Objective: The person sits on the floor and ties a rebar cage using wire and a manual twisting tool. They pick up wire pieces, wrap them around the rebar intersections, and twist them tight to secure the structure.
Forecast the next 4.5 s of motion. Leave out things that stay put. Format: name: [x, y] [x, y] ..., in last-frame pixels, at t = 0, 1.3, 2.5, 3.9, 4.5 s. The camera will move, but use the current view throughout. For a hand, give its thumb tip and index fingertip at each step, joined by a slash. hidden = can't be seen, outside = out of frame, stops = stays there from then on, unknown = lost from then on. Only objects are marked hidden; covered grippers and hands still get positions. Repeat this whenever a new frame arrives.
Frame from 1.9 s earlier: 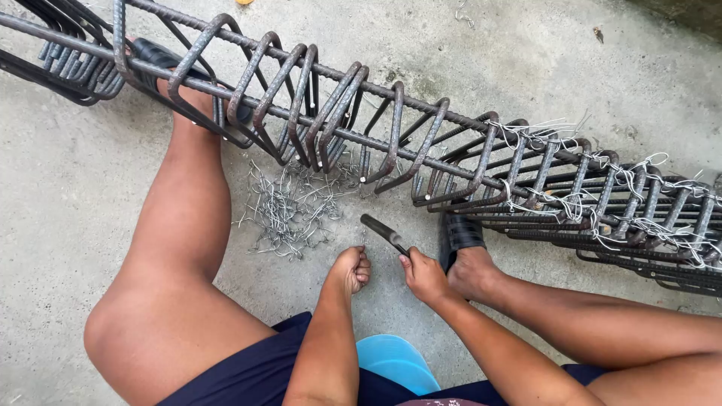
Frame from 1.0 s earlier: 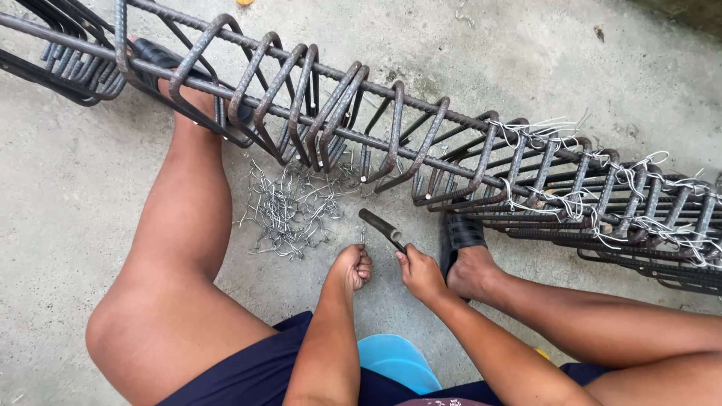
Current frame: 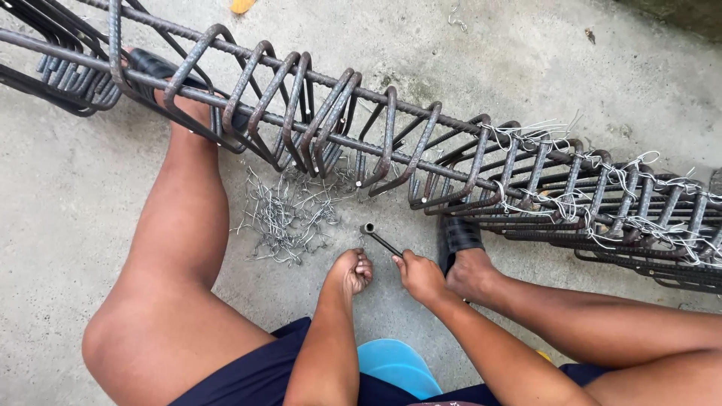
T-shaped metal socket wrench: [386, 245] [382, 240] [407, 228] [388, 252] [398, 262]
thin bent tie wire: [362, 241] [362, 238] [359, 227] [364, 210] [376, 229]
left hand: [359, 250]/[359, 256] [359, 245]/[357, 250] [360, 237]/[363, 245] [359, 224]/[364, 217] [372, 230]/[375, 223]
right hand: [397, 260]/[406, 265] [392, 254]/[400, 254] [411, 245]/[417, 258] [409, 268]/[410, 266] [390, 253]/[381, 245]

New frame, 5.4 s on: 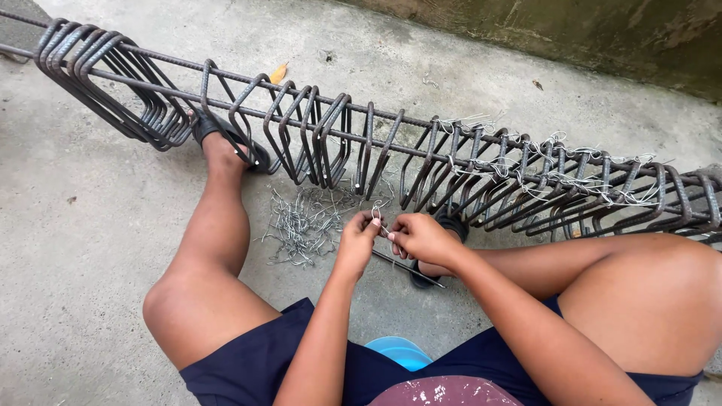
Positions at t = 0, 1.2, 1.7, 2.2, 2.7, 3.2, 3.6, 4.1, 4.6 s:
thin bent tie wire: [380, 223] [398, 201] [387, 227] [403, 263] [416, 256] [415, 254] [404, 239] [393, 256] [409, 236]
left hand: [375, 222]/[380, 216] [384, 226]/[386, 212] [380, 211]/[388, 214] [413, 249]/[415, 267] [423, 227]/[431, 230] [412, 224]/[417, 214] [396, 210]/[406, 207] [387, 205]/[396, 202] [410, 225]/[417, 220]
right hand: [395, 236]/[393, 240] [423, 213]/[416, 217] [413, 233]/[404, 210] [430, 248]/[430, 249] [437, 258]/[448, 262] [430, 270]/[432, 275] [425, 257]/[423, 263] [400, 259]/[390, 268] [414, 236]/[417, 254]

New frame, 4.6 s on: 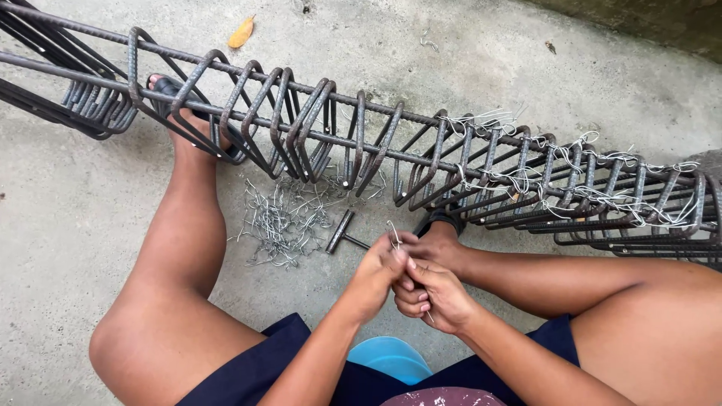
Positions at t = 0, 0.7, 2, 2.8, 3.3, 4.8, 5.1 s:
thin bent tie wire: [404, 262] [390, 279] [439, 281] [419, 285] [420, 238] hidden hidden
left hand: [405, 253]/[413, 240] [394, 241]/[393, 252] [447, 310]/[422, 311] [416, 291]/[400, 291] [413, 260]/[405, 267] [334, 265]/[335, 269] [323, 237]/[312, 230]
right hand: [409, 261]/[412, 284] [394, 286]/[386, 289] [439, 255]/[454, 279] [435, 280]/[414, 266] [436, 148]/[428, 153] [416, 216]/[408, 203] [411, 199]/[399, 190]

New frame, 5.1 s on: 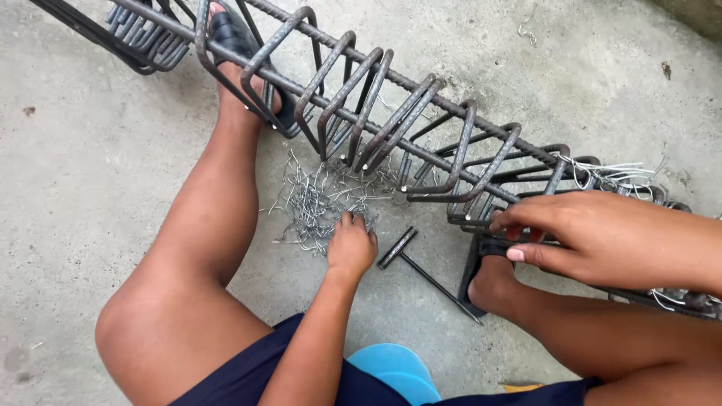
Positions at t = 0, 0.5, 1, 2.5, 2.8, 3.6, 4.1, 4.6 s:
long looped tie wire: hidden hidden [319, 249] [541, 269] [519, 269] [540, 274] [517, 242] [485, 243]
left hand: [371, 234]/[359, 222] [356, 214]/[354, 206] [347, 234]/[347, 222] [519, 265]/[524, 260] [499, 255]/[507, 262] [544, 285]/[537, 265] [480, 247]/[488, 206] [471, 228]/[473, 206]
right hand: [522, 255]/[502, 233] [535, 237]/[519, 221] [564, 246]/[548, 231] [567, 247]/[550, 268] [541, 272]/[523, 264] [541, 271]/[535, 283] [564, 276]/[535, 288] [517, 268]/[490, 283]

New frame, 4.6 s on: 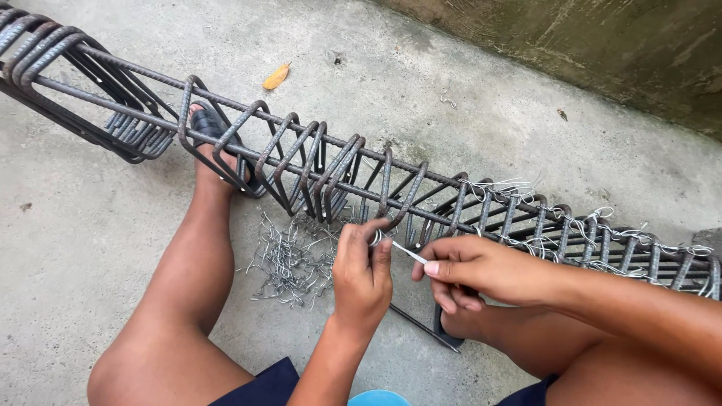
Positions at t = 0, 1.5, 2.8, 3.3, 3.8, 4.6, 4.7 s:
long looped tie wire: [403, 249] [409, 293] [402, 248] [413, 236] [406, 243] [410, 241] [414, 237]
left hand: [387, 237]/[387, 221] [411, 264]/[404, 250] [407, 266]/[407, 246] [397, 260]/[396, 241] [410, 262]/[411, 259] [427, 256]/[426, 254] [426, 257]/[424, 262]
right hand: [430, 265]/[417, 284] [433, 317]/[440, 324] [443, 290]/[447, 285] [469, 273]/[476, 281] [425, 301]/[434, 297] [426, 248]/[417, 241] [426, 239]/[420, 241]

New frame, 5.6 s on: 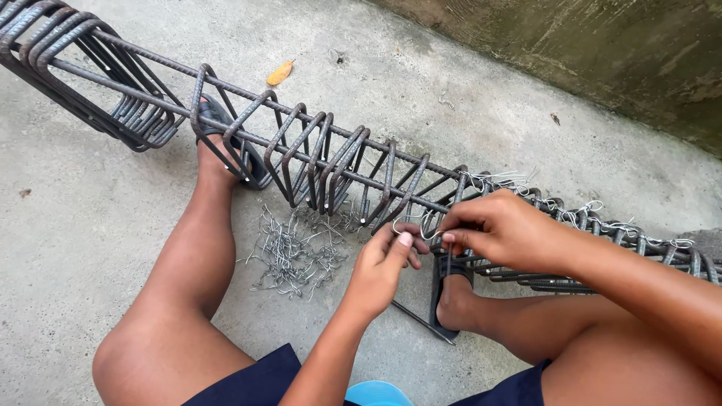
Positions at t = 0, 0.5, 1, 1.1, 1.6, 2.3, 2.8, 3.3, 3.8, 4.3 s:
long looped tie wire: [420, 229] [409, 225] [449, 248] [451, 250] [480, 271] [494, 300] [502, 333] [462, 255] [522, 327] [475, 297]
left hand: [405, 237]/[419, 233] [419, 238]/[427, 240] [475, 283]/[445, 243] [480, 281]/[451, 248] [491, 292]/[475, 278] [499, 314]/[476, 305] [512, 353]/[493, 343] [465, 262]/[475, 259] [496, 354]/[508, 333] [467, 311]/[467, 302]
right hand: [451, 237]/[446, 242] [440, 254]/[450, 247] [460, 253]/[468, 262] [458, 255]/[466, 265] [503, 278]/[505, 282] [516, 298]/[527, 293] [524, 323]/[518, 325] [480, 255]/[493, 260] [557, 323]/[570, 324] [499, 302]/[525, 302]

